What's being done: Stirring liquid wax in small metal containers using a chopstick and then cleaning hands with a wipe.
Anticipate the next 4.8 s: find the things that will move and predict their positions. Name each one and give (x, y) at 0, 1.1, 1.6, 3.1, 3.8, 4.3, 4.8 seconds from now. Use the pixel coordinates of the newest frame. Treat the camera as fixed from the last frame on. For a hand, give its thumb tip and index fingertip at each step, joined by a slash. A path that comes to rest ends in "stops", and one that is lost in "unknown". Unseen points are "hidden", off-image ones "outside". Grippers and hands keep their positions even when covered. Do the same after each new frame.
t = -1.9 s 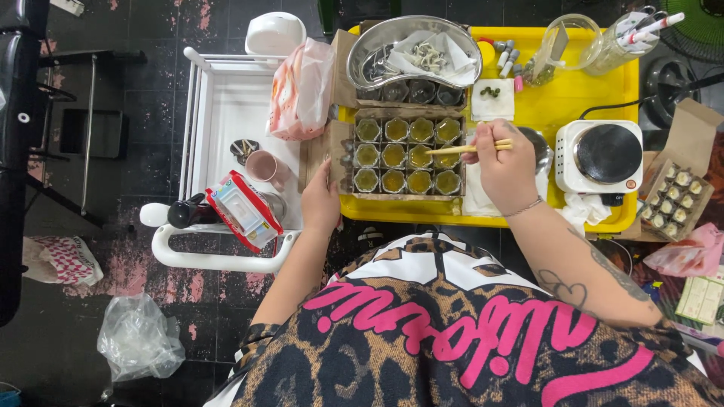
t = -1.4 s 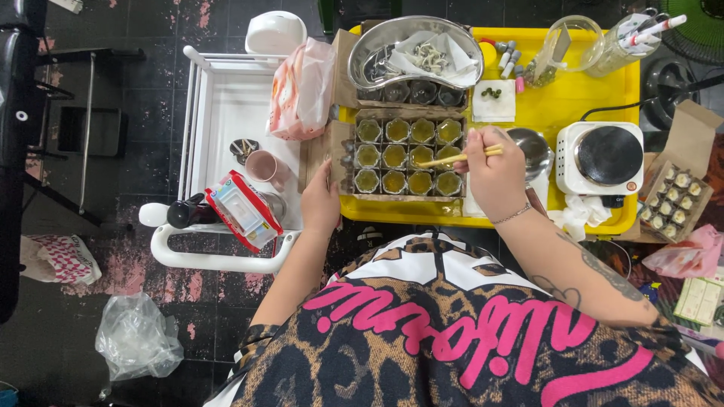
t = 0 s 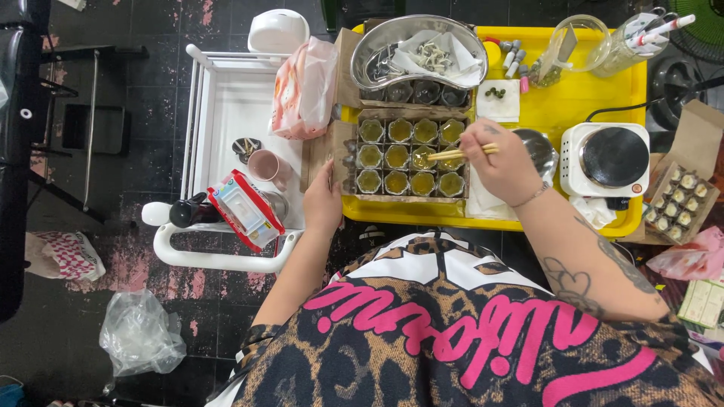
pair of wooden chopsticks: (464, 153) (464, 181) (498, 180) (490, 174) (487, 144) (493, 143) (480, 122)
right hand: (465, 139)/(465, 147) (467, 162)/(466, 182) (522, 157)/(510, 175) (491, 162)/(495, 172) (489, 124)/(492, 140) (505, 120)/(501, 137) (481, 106)/(482, 120)

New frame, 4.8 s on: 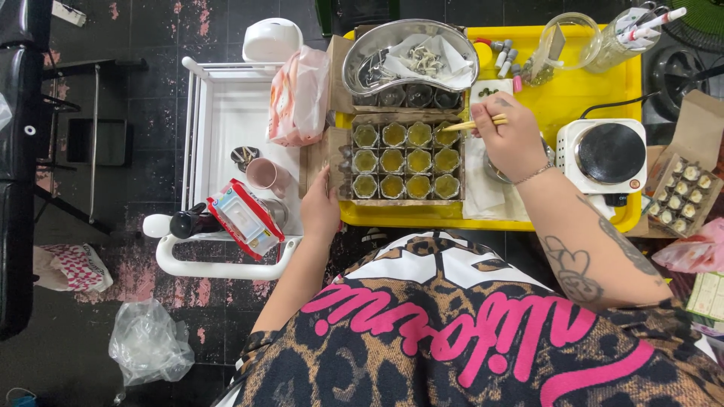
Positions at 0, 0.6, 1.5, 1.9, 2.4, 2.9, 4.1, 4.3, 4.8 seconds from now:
pair of wooden chopsticks: (474, 124) (476, 133) (498, 145) (512, 159) (584, 169) (583, 177) (575, 182) (550, 200) (550, 200)
left hand: (333, 189)/(326, 166) (333, 190)/(325, 167) (335, 191)/(327, 167) (336, 190)/(327, 167) (333, 189)/(327, 166) (325, 182)/(319, 170) (327, 180)/(314, 170) (327, 181)/(312, 170) (319, 166)/(301, 154)
right hand: (474, 108)/(476, 122) (476, 116)/(479, 135) (510, 138)/(504, 149) (512, 158)/(509, 168) (578, 170)/(562, 172) (559, 192)/(568, 187) (552, 204)/(559, 201) (572, 209)/(585, 206) (549, 199)/(566, 190)

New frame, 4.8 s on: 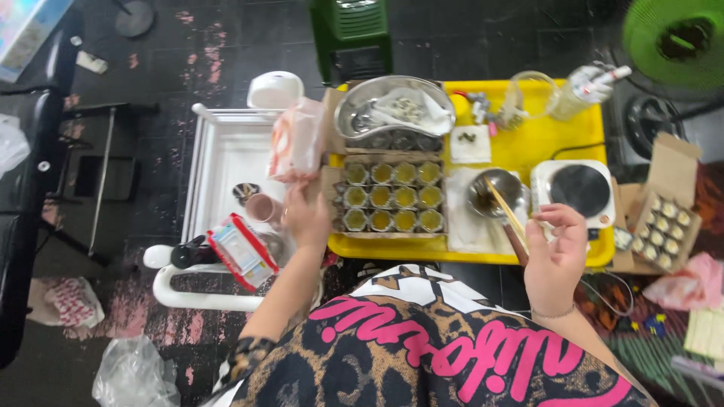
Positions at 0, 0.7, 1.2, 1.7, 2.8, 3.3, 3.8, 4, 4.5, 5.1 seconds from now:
white tissue wipe: hidden hidden hidden (316, 118) (444, 159) (511, 194) (480, 188) (471, 202) (558, 199) (492, 221)
left hand: (321, 195)/(304, 183) (313, 152)/(311, 140) (313, 147)/(312, 140) (308, 128)/(301, 127) (376, 157)/(429, 127) (341, 154)/(405, 97) (472, 275)/(499, 190) (446, 249)/(463, 174) (352, 180)/(433, 156) (344, 173)/(425, 143)
right hand: (531, 225)/(545, 217) (481, 239)/(487, 226) (472, 238)/(478, 223) (478, 237)/(484, 223) (439, 206)/(430, 165) (496, 208)/(479, 186) (499, 182)/(462, 163) (494, 188)/(457, 166) (573, 203)/(575, 176) (510, 229)/(491, 206)

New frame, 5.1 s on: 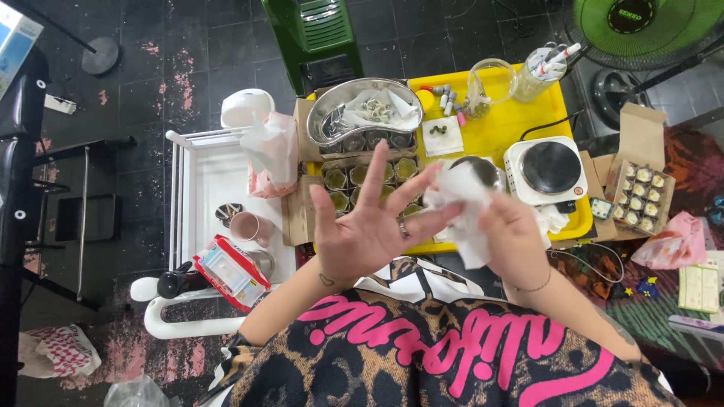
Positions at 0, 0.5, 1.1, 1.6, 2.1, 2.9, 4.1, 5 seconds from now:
white tissue wipe: (464, 209) (453, 168) (399, 188) (434, 226) (502, 244) (482, 194) (545, 182) (524, 191)
left hand: (310, 181)/(384, 143) (428, 195)/(430, 152) (397, 180)/(418, 162) (443, 218)/(466, 216) (445, 241)/(463, 201) (395, 219)/(401, 198) (389, 216)/(394, 193) (388, 213)/(393, 192)
right hand: (481, 215)/(462, 195) (487, 185)/(479, 161) (416, 223)/(406, 208) (437, 260)/(423, 254) (508, 242)/(500, 233) (491, 193)/(485, 189) (563, 179)/(568, 181) (527, 210)/(518, 194)

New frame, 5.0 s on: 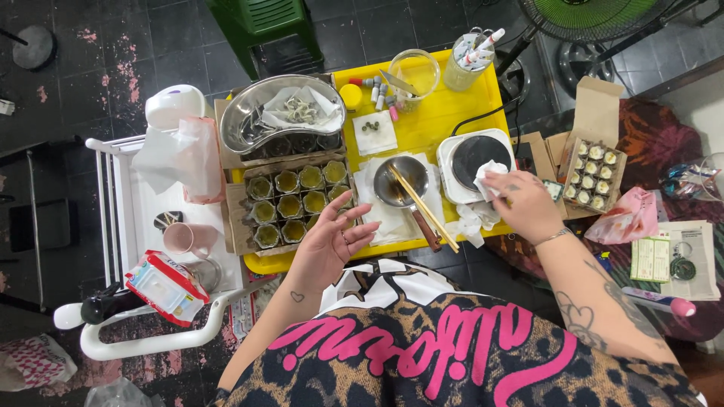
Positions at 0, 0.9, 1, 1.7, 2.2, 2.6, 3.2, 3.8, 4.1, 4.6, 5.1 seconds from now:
white tissue wipe: (490, 179) (482, 144) (491, 148) (442, 135) (461, 125) (476, 116) (524, 134) (527, 180) (527, 186) (484, 183) (500, 196)
left hand: (341, 219)/(349, 193) (324, 222)/(332, 196) (323, 221)/(333, 197) (314, 221)/(323, 196) (316, 219)/(326, 193) (313, 220)/(324, 194) (323, 215)/(334, 190) (336, 213)/(349, 188) (337, 212)/(350, 187) (332, 211)/(347, 186) (330, 207)/(346, 185)
right hand: (494, 199)/(484, 183) (493, 152)/(487, 150) (504, 151)/(495, 148) (451, 128)/(448, 130) (452, 143)/(446, 146) (488, 113)/(483, 110) (520, 137)/(524, 126) (525, 186)/(541, 177) (525, 190)/(539, 187) (483, 196)/(483, 189) (502, 201)/(502, 201)

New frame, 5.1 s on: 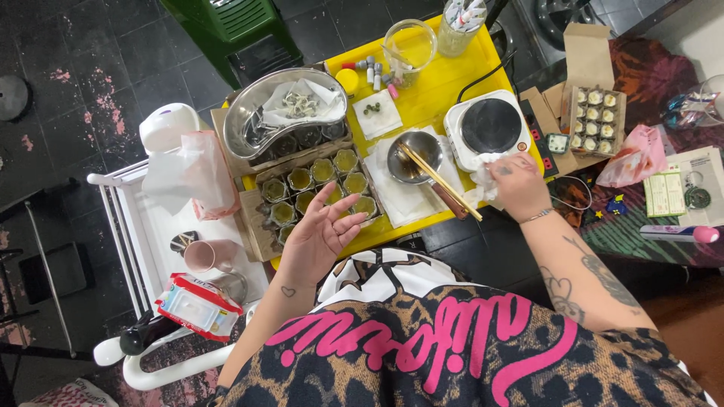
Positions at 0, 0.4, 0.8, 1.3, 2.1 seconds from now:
white tissue wipe: (489, 167) (522, 127) (455, 127) (454, 122) (507, 110)
left hand: (322, 210)/(334, 184) (323, 208)/(333, 183) (321, 207)/(331, 182) (311, 212)/(317, 187) (280, 223)/(291, 193)
right hand: (491, 171)/(491, 171) (531, 131)/(526, 125) (459, 121)/(459, 126) (468, 124)/(475, 118) (513, 120)/(515, 116)

